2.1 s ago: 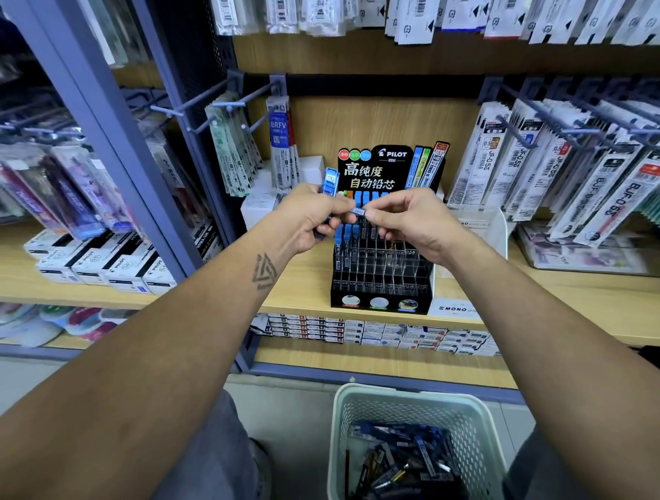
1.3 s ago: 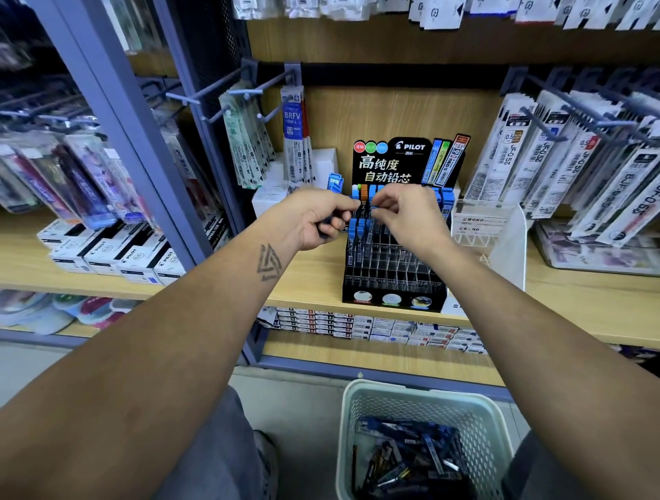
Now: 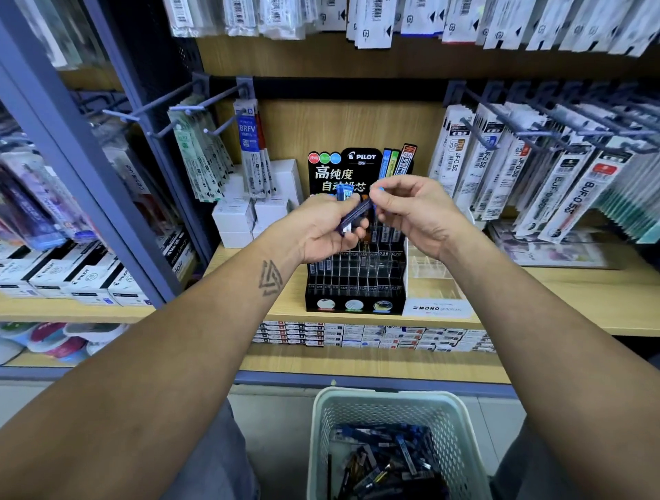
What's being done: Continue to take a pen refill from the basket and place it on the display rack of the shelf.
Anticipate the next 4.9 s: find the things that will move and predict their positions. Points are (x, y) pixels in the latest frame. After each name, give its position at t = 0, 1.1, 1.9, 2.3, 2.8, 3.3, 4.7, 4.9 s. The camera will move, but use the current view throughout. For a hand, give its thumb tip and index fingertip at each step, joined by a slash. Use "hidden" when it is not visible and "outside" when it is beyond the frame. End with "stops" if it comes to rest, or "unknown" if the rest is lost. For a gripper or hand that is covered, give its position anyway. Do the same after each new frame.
blue-capped refill case: (356, 214) (402, 229) hidden hidden hidden hidden hidden hidden
blue-capped refill case: hidden (364, 215) (384, 223) (397, 224) (397, 226) (397, 239) hidden hidden
blue refill cases: (343, 195) (354, 214) (373, 215) (357, 215) (365, 214) (369, 218) (385, 225) (382, 230)
left hand: (357, 199)/(364, 213) (370, 222)/(371, 218) (389, 233)/(395, 228) (373, 218)/(373, 219) (369, 209)/(382, 220) (380, 218)/(386, 219) (359, 223)/(366, 217) (359, 225)/(366, 219)
right hand: (372, 199)/(372, 191) (410, 218)/(405, 209) (392, 210)/(389, 206) (408, 212)/(409, 205) (402, 218)/(399, 210) (400, 226)/(398, 224) (392, 215)/(387, 207) (387, 217)/(384, 210)

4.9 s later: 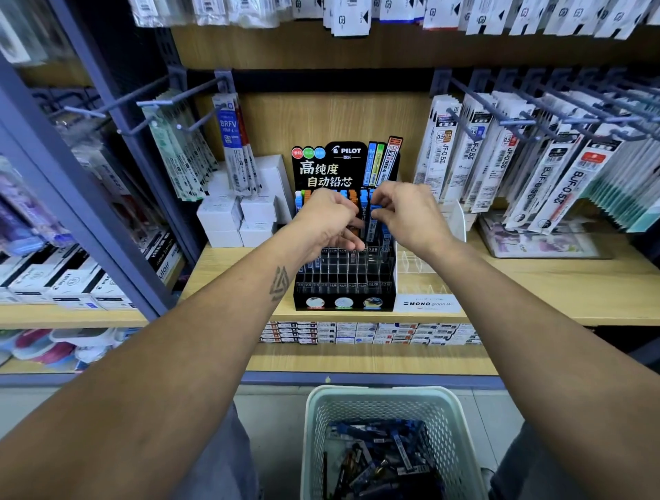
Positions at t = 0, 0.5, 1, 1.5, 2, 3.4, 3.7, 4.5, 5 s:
blue refill cases: (372, 225) (373, 231) (372, 237) (371, 242) stops
dark blue refill cases: hidden hidden hidden hidden hidden (361, 422) (358, 423) (360, 429) (359, 436)
left hand: (346, 221)/(354, 214) (329, 214)/(339, 208) (287, 240)/(301, 244) (343, 430)/(347, 440) (369, 462)/(355, 429) (379, 423)/(374, 439) (373, 416)/(369, 431) (375, 436)/(375, 435) (379, 446)/(377, 437)
right hand: (375, 212)/(371, 205) (383, 221)/(379, 223) (334, 237)/(325, 237) (394, 431)/(396, 431) (395, 454)/(418, 423) (370, 449)/(366, 433) (385, 452)/(367, 427) (391, 448)/(389, 420) (395, 448)/(391, 447)

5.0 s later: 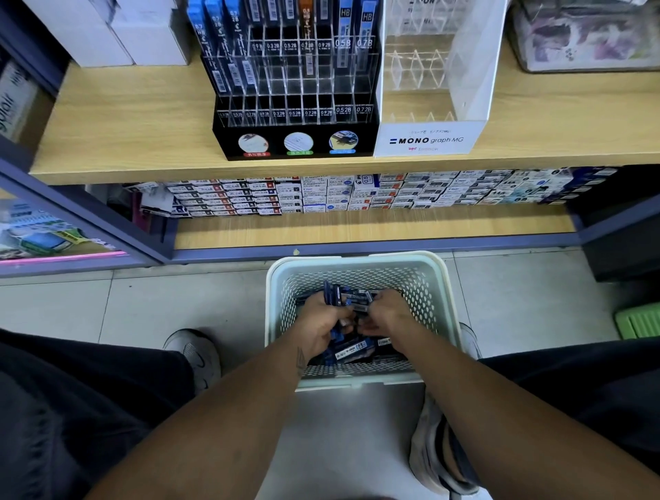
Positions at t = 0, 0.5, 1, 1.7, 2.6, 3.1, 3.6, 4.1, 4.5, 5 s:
slim blue refill case: hidden (353, 290) (350, 261) outside outside (228, 17) hidden hidden hidden hidden
dark blue refill cases: (332, 305) (329, 303) (337, 278) (226, 23) outside outside outside outside outside outside
left hand: (353, 313)/(351, 305) (351, 320)/(355, 310) (359, 289)/(358, 285) (262, 7)/(258, 27) outside outside outside outside outside outside
right hand: (370, 313)/(366, 313) (348, 301)/(351, 302) (358, 273)/(356, 263) outside outside outside outside outside outside outside

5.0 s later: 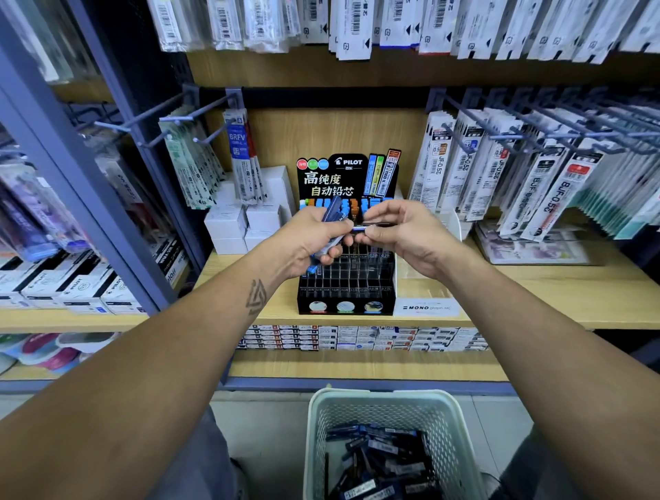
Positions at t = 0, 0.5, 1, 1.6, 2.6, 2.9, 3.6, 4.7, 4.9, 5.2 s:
black refill case: (369, 227) (428, 207) (401, 223) (400, 226) hidden hidden hidden hidden hidden hidden
dark refill case: hidden hidden hidden hidden hidden hidden hidden (314, 235) (328, 238) (340, 238)
dark blue refill cases: (327, 231) (365, 212) (360, 216) (361, 217) (299, 216) (271, 203) (271, 214) (304, 215) (318, 214) (331, 212)
left hand: (352, 225)/(351, 229) (383, 208)/(380, 210) (380, 213)/(377, 216) (382, 216)/(378, 219) (312, 198)/(312, 207) (286, 200)/(286, 205) (293, 227)/(289, 223) (329, 212)/(331, 225) (342, 212)/(347, 224) (355, 207)/(362, 221)
right hand: (371, 234)/(370, 219) (443, 200)/(438, 190) (403, 218)/(402, 212) (406, 219)/(398, 213) (313, 260)/(315, 242) (334, 253)/(331, 244) (325, 223)/(322, 226) (327, 222)/(320, 219) (335, 233)/(335, 226) (347, 227)/(350, 224)

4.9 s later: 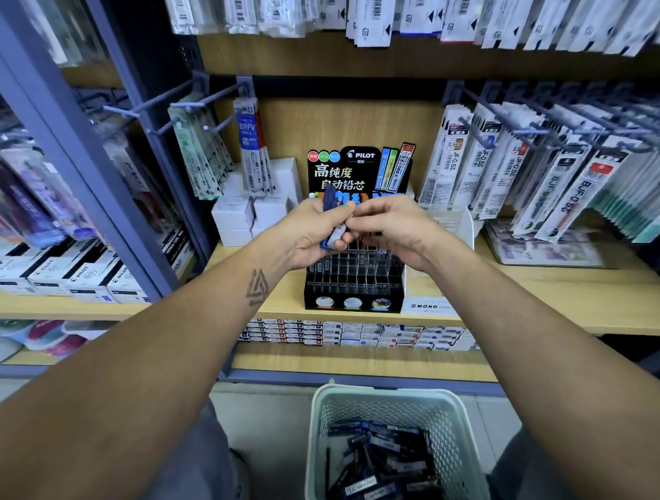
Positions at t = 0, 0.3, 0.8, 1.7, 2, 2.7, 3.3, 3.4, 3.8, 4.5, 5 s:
dark refill case: (338, 233) (351, 233) (396, 192) (426, 214) (420, 223) hidden hidden hidden hidden hidden hidden
slim blue refill case: hidden hidden hidden hidden hidden (372, 211) (357, 221) (365, 218) (392, 219) (342, 237) (329, 242)
dark blue refill cases: (329, 208) (342, 206) (346, 207) (373, 197) (373, 197) (371, 193) (316, 219) (317, 220) (336, 207) (304, 204) (305, 206)
left hand: (354, 207)/(358, 218) (368, 201)/(374, 217) (370, 200)/(367, 209) (393, 202)/(386, 210) (393, 204)/(386, 211) (386, 193)/(381, 212) (327, 204)/(332, 220) (326, 207)/(333, 219) (343, 196)/(352, 213) (312, 193)/(318, 206) (312, 194)/(320, 208)
right hand: (347, 227)/(346, 220) (359, 222)/(362, 218) (404, 196)/(400, 191) (432, 210)/(427, 202) (427, 210)/(418, 205) (387, 197)/(378, 195) (375, 206)/(375, 199) (383, 204)/(382, 196) (406, 202)/(402, 194) (353, 221)/(350, 217) (335, 226)/(331, 224)

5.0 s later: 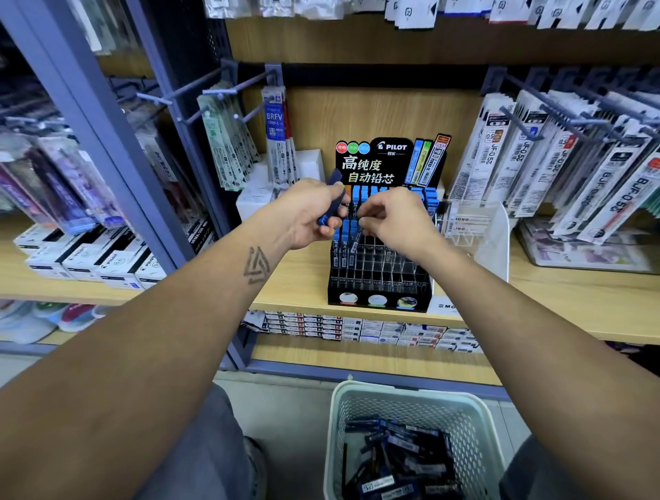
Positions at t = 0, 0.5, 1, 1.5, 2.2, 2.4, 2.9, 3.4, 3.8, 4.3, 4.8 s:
blue-capped refill case: hidden hidden (389, 211) (404, 221) (423, 227) (421, 224) (418, 239) (418, 239) (418, 239) hidden hidden
dark blue refill cases: (332, 199) (341, 197) (374, 203) (393, 191) (390, 188) (393, 194) (404, 205) (429, 204) (459, 208) (442, 219) (430, 241)
left hand: (340, 187)/(348, 201) (348, 189)/(358, 199) (384, 205)/(393, 221) (394, 204)/(402, 203) (391, 195)/(395, 203) (393, 201)/(393, 210) (401, 210)/(400, 207) (427, 208)/(419, 187) (398, 212)/(415, 213) (403, 226)/(421, 220) (402, 223)/(418, 222)
right hand: (362, 220)/(358, 218) (365, 223)/(360, 226) (400, 197)/(398, 195) (401, 224)/(402, 208) (420, 215)/(415, 201) (420, 219)/(417, 204) (442, 210)/(424, 201) (426, 221)/(430, 200) (460, 201)/(464, 184) (443, 208)/(446, 199) (433, 226)/(428, 218)

